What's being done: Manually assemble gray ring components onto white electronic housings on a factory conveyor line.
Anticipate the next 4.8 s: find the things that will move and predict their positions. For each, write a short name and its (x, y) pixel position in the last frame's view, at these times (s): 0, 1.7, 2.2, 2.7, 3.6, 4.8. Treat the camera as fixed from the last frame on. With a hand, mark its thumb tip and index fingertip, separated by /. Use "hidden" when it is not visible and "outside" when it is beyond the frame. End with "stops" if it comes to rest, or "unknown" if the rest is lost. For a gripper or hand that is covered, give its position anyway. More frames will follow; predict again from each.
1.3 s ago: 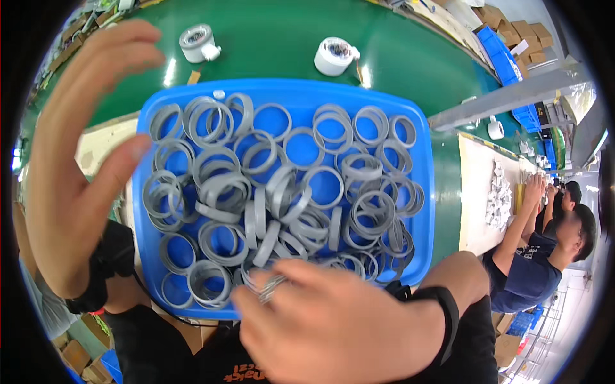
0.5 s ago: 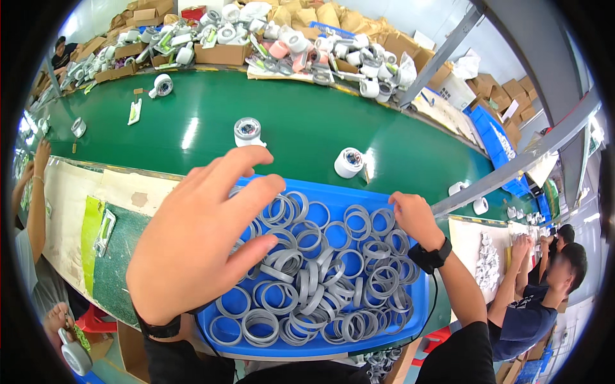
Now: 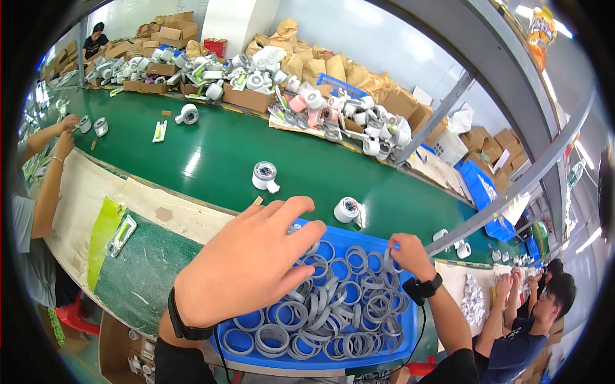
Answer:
white electronic housing: (347, 209) (386, 274) (359, 293) (365, 303) (360, 305) (313, 293)
gray plastic ring: (393, 260) hidden (431, 327) (435, 329) (422, 329) (444, 315)
left hand: (300, 271)/(317, 234) (369, 316)/(399, 255) (371, 335)/(395, 273) (370, 348)/(406, 285) (368, 342)/(401, 283) (371, 342)/(384, 269)
right hand: (393, 247)/(392, 246) (435, 355)/(461, 289) (425, 357)/(442, 299) (427, 359)/(456, 305) (404, 362)/(434, 308) (405, 354)/(443, 295)

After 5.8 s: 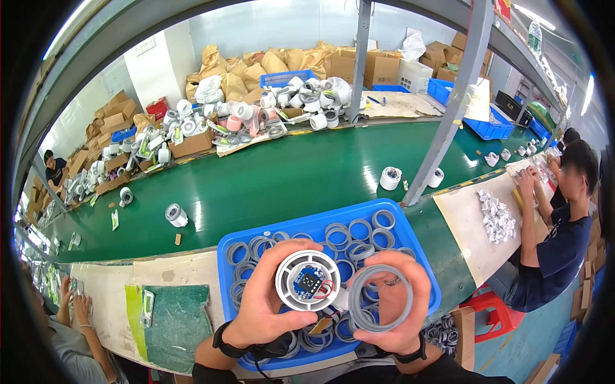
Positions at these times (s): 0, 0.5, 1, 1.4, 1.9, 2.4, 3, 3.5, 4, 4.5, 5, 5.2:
white electronic housing: (307, 281) (304, 283) (304, 281) (304, 275) (305, 299) (254, 291) (211, 276) (161, 244) (267, 191) (227, 216) stops
gray plastic ring: (381, 298) (371, 303) (359, 301) (323, 276) (320, 304) (267, 284) (214, 250) (197, 251) (263, 185) (219, 215) stops
gray plastic ring: (337, 235) (337, 235) (337, 235) (337, 235) (337, 235) (337, 235) (337, 235) (337, 235) (337, 235) (335, 236) (336, 215) (350, 181)
left hand: (318, 323)/(300, 243) (314, 325)/(296, 243) (322, 319)/(295, 244) (310, 278)/(306, 253) (322, 302)/(324, 267) (240, 250)/(275, 236) (190, 229)/(260, 211) (276, 262)/(239, 239) (220, 256)/(186, 219) (204, 270)/(175, 237) (225, 265)/(197, 238) (229, 264)/(209, 238)
right hand: (340, 329)/(389, 257) (345, 342)/(396, 278) (331, 338)/(380, 287) (316, 302)/(315, 271) (316, 262)/(292, 241) (293, 317)/(251, 243) (262, 288)/(247, 227) (257, 271)/(245, 197) (295, 191)/(294, 169) (337, 231)/(332, 223) (350, 214)/(353, 205) (354, 194)/(350, 179)

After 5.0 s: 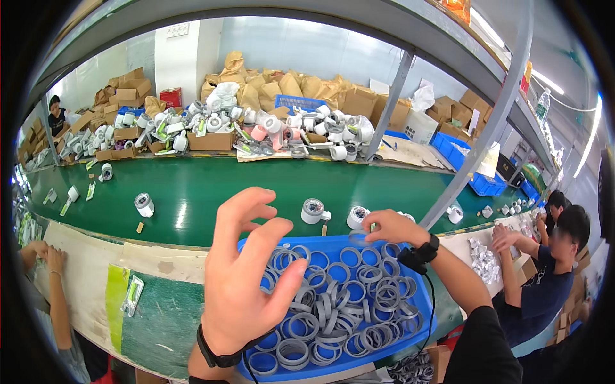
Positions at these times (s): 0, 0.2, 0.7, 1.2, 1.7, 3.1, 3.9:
white electronic housing: (358, 218) (358, 218) (340, 214) (349, 270) (361, 291) (349, 292) (326, 278)
gray plastic ring: (359, 238) (373, 211) (347, 207) (447, 271) (484, 289) (455, 300) (374, 285)
left hand: (295, 260)/(286, 226) (300, 259)/(293, 229) (325, 260)/(322, 221) (364, 301)/(338, 231) (370, 331)/(347, 248) (369, 337)/(344, 250) (353, 286)/(349, 255)
right hand: (367, 241)/(370, 233) (369, 224)/(368, 210) (346, 221)/(342, 201) (408, 304)/(406, 225) (454, 333)/(435, 248) (395, 344)/(438, 289) (348, 312)/(359, 283)

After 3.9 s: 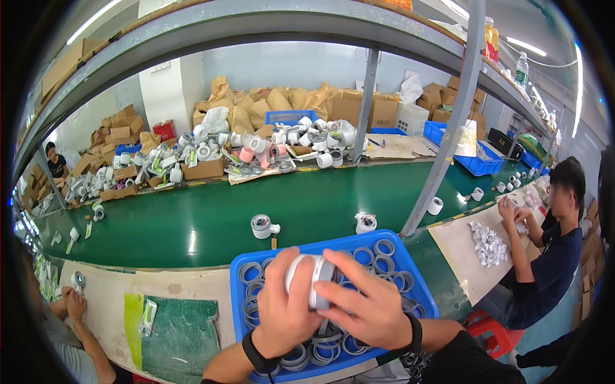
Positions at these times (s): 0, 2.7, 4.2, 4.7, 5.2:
white electronic housing: (305, 281) (265, 229) stops
gray plastic ring: (324, 283) (270, 224) stops
gray plastic ring: (363, 256) (363, 256) (363, 256) (343, 256) (340, 248)
right hand: (322, 310)/(319, 282) (368, 282)/(363, 268) (347, 270)/(341, 264) (346, 269)/(340, 262) (344, 256)/(346, 255)

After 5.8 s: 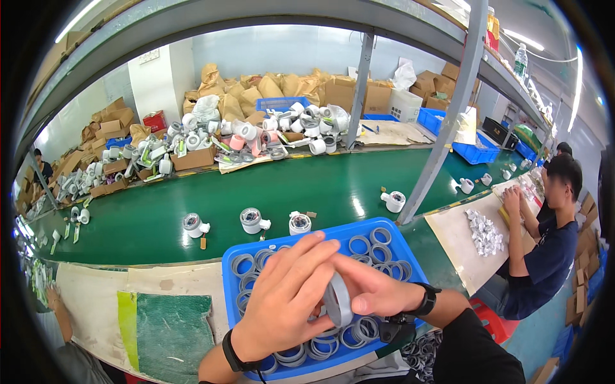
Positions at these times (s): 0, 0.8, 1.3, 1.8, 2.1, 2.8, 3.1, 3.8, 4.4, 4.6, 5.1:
white electronic housing: (300, 225) (300, 225) (300, 225) (270, 229) (264, 217) (334, 301) (375, 358) (318, 349) (310, 288) (312, 279) (328, 282)
gray plastic ring: (337, 299) (322, 293) (290, 217) (273, 229) (271, 214) (451, 288) (443, 336) (413, 326) (333, 293) (334, 278) (375, 283)
left hand: (334, 311)/(342, 263) (331, 311)/(348, 277) (245, 274)/(205, 225) (205, 275)/(170, 235) (242, 266)/(221, 219) (329, 316)/(289, 236) (318, 327)/(295, 241) (327, 329)/(291, 243) (331, 282)/(296, 240) (325, 276)/(299, 234) (325, 287)/(303, 236)
right hand: (359, 312)/(302, 265) (354, 328)/(318, 263) (307, 221)/(287, 207) (290, 228)/(271, 235) (288, 227)/(268, 218) (388, 327)/(384, 244) (362, 336)/(376, 271) (368, 332)/(387, 255) (323, 302)/(315, 271) (323, 293)/(313, 260) (338, 295)/(336, 264)

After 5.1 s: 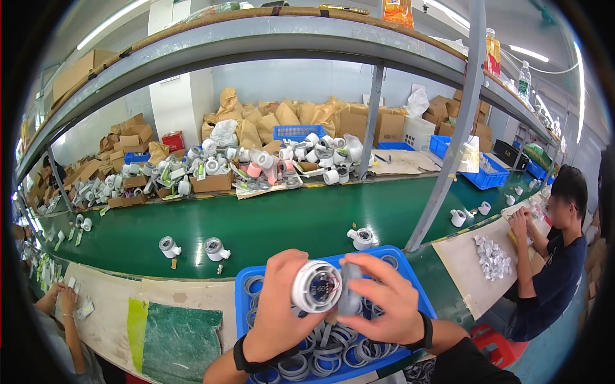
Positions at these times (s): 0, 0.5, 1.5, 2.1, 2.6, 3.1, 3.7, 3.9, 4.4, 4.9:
white electronic housing: (315, 286) (309, 297) (333, 293) (300, 272) (312, 294) (305, 350) (298, 288) (313, 299) (310, 308) (317, 313)
gray plastic ring: (350, 290) (363, 311) (326, 294) (308, 273) (336, 306) (310, 369) (303, 303) (337, 309) (400, 273) (391, 318)
left hand: (329, 306)/(309, 259) (334, 328)/(303, 263) (338, 303)/(329, 266) (312, 293)/(299, 252) (320, 318)/(334, 284) (327, 382)/(307, 329) (323, 326)/(302, 268) (337, 313)/(328, 275) (329, 332)/(298, 280) (338, 354)/(310, 279)
right hand: (339, 313)/(337, 284) (343, 346)/(363, 298) (316, 263)/(297, 258) (311, 296)/(304, 254) (329, 314)/(311, 254) (292, 382)/(289, 318) (306, 302)/(292, 256) (338, 293)/(312, 254) (385, 318)/(387, 250) (386, 369)/(398, 289)

